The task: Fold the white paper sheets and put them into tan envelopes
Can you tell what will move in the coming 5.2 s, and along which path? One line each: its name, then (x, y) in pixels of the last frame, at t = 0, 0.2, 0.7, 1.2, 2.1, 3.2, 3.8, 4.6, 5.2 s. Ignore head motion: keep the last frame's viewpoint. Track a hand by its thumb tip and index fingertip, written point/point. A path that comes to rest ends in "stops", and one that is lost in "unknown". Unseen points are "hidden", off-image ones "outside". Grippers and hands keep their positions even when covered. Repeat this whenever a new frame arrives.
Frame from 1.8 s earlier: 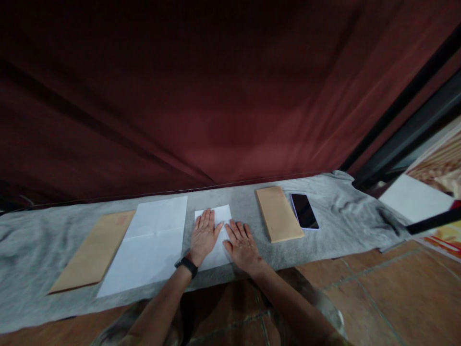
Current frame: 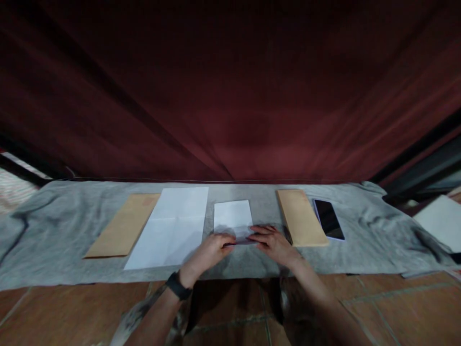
left hand: (232, 248)/(238, 247) (227, 248)/(231, 246) (222, 223)/(217, 232) (222, 219)/(217, 230) (218, 221)/(218, 224) (220, 222)/(220, 228) (219, 222)/(217, 227) (217, 226)/(219, 219) (228, 231)/(237, 217)
right hand: (257, 244)/(247, 239) (253, 236)/(251, 242) (252, 222)/(251, 227) (251, 219)/(251, 223) stops

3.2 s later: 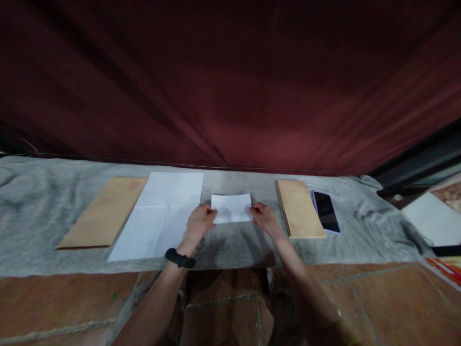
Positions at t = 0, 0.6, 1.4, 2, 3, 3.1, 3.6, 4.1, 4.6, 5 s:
left hand: (216, 212)/(215, 218) (214, 212)/(212, 216) (212, 216)/(215, 209) (225, 222)/(235, 207) (249, 239)/(246, 219) (249, 240)/(246, 219) (249, 239)/(245, 219) (245, 235)/(239, 215) (237, 227)/(235, 211) (231, 223)/(230, 208)

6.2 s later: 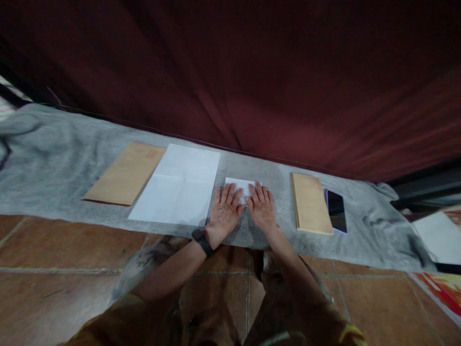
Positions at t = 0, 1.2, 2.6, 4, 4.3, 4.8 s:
left hand: (242, 206)/(244, 190) (249, 215)/(249, 199) (243, 199)/(246, 187) (241, 201)/(242, 184) (245, 201)/(250, 188) (250, 205)/(252, 192)
right hand: (248, 200)/(251, 187) (260, 200)/(263, 189) (251, 200)/(254, 187) (263, 194)/(259, 189) (265, 196)/(264, 187) (264, 195)/(266, 183)

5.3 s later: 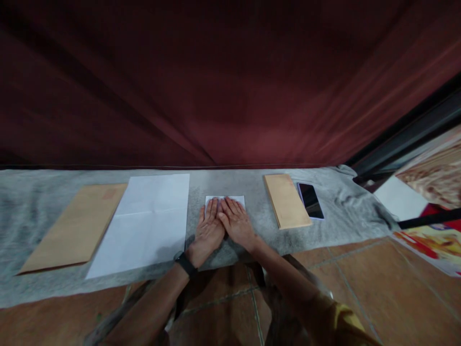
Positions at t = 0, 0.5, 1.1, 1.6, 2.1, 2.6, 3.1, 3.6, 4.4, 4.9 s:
left hand: (219, 221)/(222, 203) (217, 215)/(211, 199) (218, 215)/(214, 198) (221, 220)/(230, 204) (225, 224)/(232, 211) (223, 224)/(233, 211) (218, 224)/(232, 211) (218, 212)/(220, 200) (223, 219)/(224, 204) (218, 214)/(213, 199)
right hand: (220, 216)/(221, 202) (229, 214)/(233, 199) (238, 210)/(245, 196) (230, 217)/(230, 203) (237, 214)/(241, 199) (244, 207)/(246, 198) (243, 204)/(243, 201) (242, 202)/(238, 202) (229, 213)/(231, 199) (242, 206)/(242, 201)

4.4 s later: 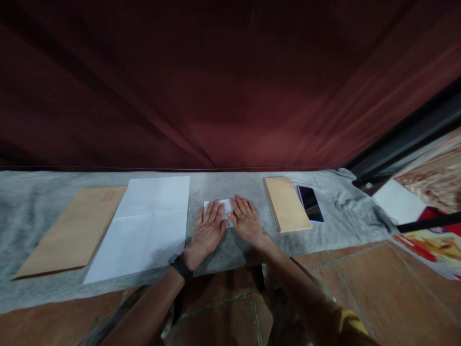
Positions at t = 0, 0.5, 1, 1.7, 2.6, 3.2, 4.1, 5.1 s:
small folded white paper: (225, 212) (225, 213) (227, 202) (223, 206) (225, 215) stops
left hand: (224, 222)/(224, 207) (218, 217)/(213, 201) (222, 209)/(220, 197) (219, 206)/(218, 202) (222, 217)/(222, 204) (219, 227)/(220, 210) (221, 221)/(208, 204) (224, 230)/(221, 212)
right hand: (229, 216)/(231, 201) (242, 209)/(242, 204) (244, 194)/(245, 197) (241, 201)/(242, 187) (240, 213)/(241, 215) (219, 221)/(218, 207) (233, 217)/(240, 202) (228, 223)/(233, 206)

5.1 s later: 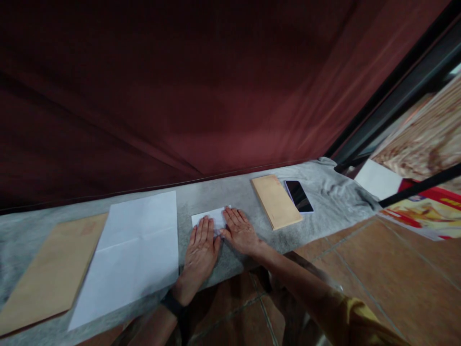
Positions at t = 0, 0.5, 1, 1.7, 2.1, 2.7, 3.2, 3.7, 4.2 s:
left hand: (218, 239)/(212, 221) (212, 237)/(200, 220) (212, 238)/(197, 221) (212, 237)/(197, 221) (210, 238)/(197, 222) (219, 256)/(211, 235) (214, 260)/(200, 244) (211, 237)/(202, 221) (210, 232)/(200, 218)
right hand: (221, 231)/(224, 213) (226, 229)/(229, 211) (229, 227)/(232, 211) (238, 229)/(233, 212) (218, 233)/(214, 218) stops

